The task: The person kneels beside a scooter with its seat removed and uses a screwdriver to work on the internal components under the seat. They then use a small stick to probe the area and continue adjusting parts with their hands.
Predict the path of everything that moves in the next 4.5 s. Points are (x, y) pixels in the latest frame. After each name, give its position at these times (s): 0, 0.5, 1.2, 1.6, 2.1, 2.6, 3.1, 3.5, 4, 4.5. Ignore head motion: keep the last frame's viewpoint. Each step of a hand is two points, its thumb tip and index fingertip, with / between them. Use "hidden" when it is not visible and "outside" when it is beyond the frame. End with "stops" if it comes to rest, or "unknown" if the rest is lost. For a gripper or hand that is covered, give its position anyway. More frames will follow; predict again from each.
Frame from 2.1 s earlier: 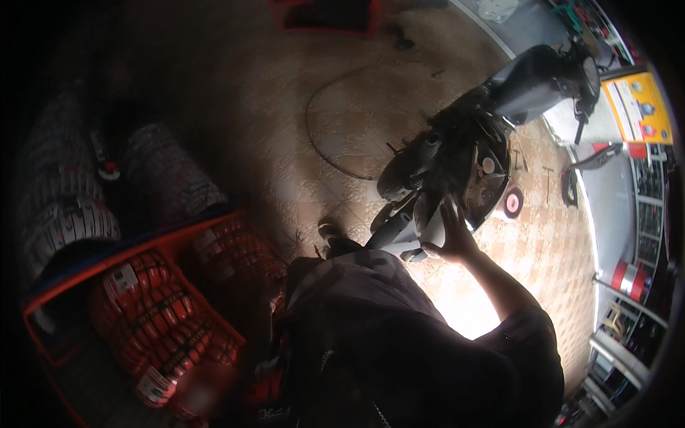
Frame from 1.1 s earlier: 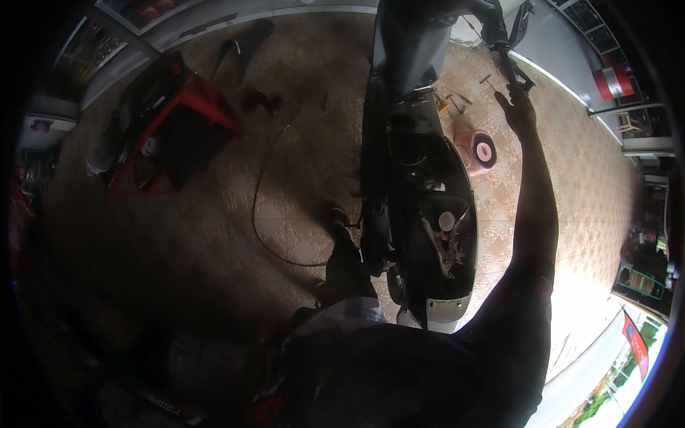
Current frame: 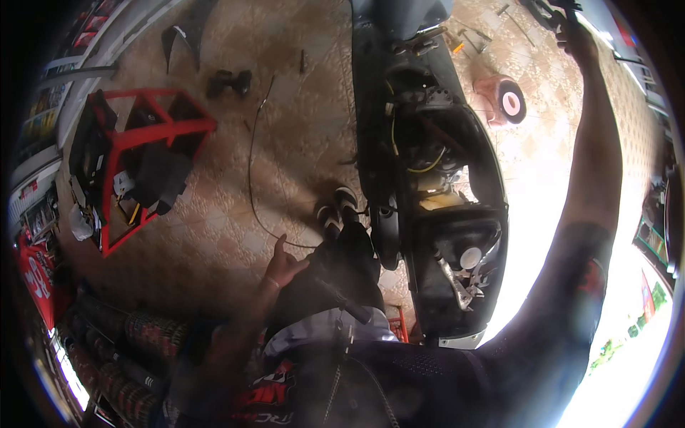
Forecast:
black scooter with seat removed: (426, 155) (428, 155) (427, 147) (424, 148) (423, 136) (421, 134) (424, 133) (426, 137) (424, 141) (421, 141)
left hand: (306, 263)/(282, 236) (305, 254)/(282, 227) (310, 252)/(286, 224) (320, 243)/(296, 216) (310, 249)/(286, 224) (313, 227)/(292, 203) (310, 243)/(292, 219) (322, 232)/(305, 205) (331, 238)/(318, 207) (329, 231)/(317, 205)
right hand: (555, 14)/(555, 26) (565, 12)/(558, 17) (556, 10)/(558, 27) (555, 12)/(560, 26) (556, 12)/(563, 22) (560, 10)/(567, 21) (573, 33)/(572, 26) (566, 24)/(574, 48) (566, 25)/(570, 40) (574, 26)/(578, 34)

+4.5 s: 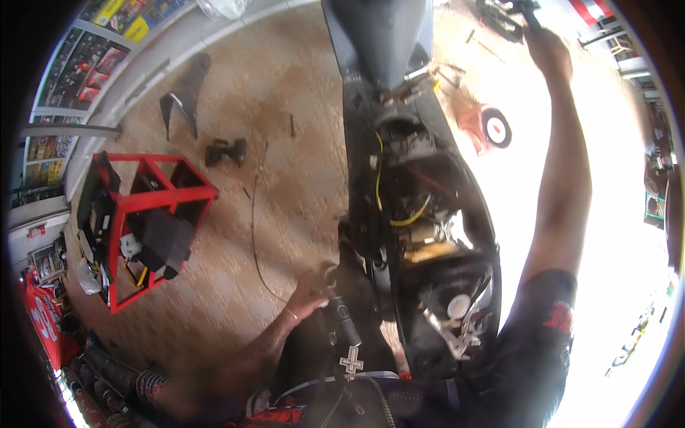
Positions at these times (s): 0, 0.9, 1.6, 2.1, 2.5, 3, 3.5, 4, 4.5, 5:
left hand: (329, 295)/(315, 271) (316, 296)/(301, 271) (317, 295)/(302, 270) (310, 302)/(294, 280) (314, 295)/(300, 267) (328, 300)/(313, 273) (326, 299)/(309, 274) (317, 300)/(300, 276) (317, 295)/(301, 269) (326, 299)/(310, 273)
right hand: (526, 26)/(534, 34) (532, 46)/(538, 54) (545, 40)/(548, 41) (529, 42)/(537, 52) (528, 50)/(534, 61) (522, 38)/(530, 57) (522, 37)/(531, 52) (533, 42)/(540, 52) (530, 46)/(535, 54) (532, 47)/(536, 57)

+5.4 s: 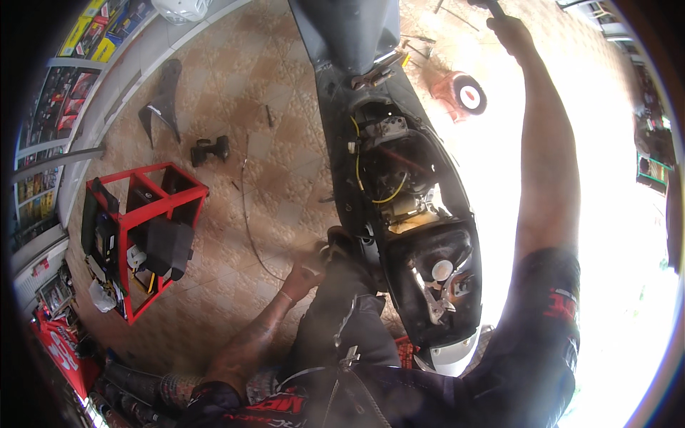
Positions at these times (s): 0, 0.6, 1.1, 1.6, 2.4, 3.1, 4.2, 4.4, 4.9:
right hand: (491, 20)/(497, 30) (493, 25)/(498, 32) (495, 20)/(501, 28) (496, 15)/(503, 17) (493, 12)/(502, 21) (496, 13)/(505, 17) (497, 17)/(503, 24) (492, 16)/(499, 22) (489, 18)/(498, 26)

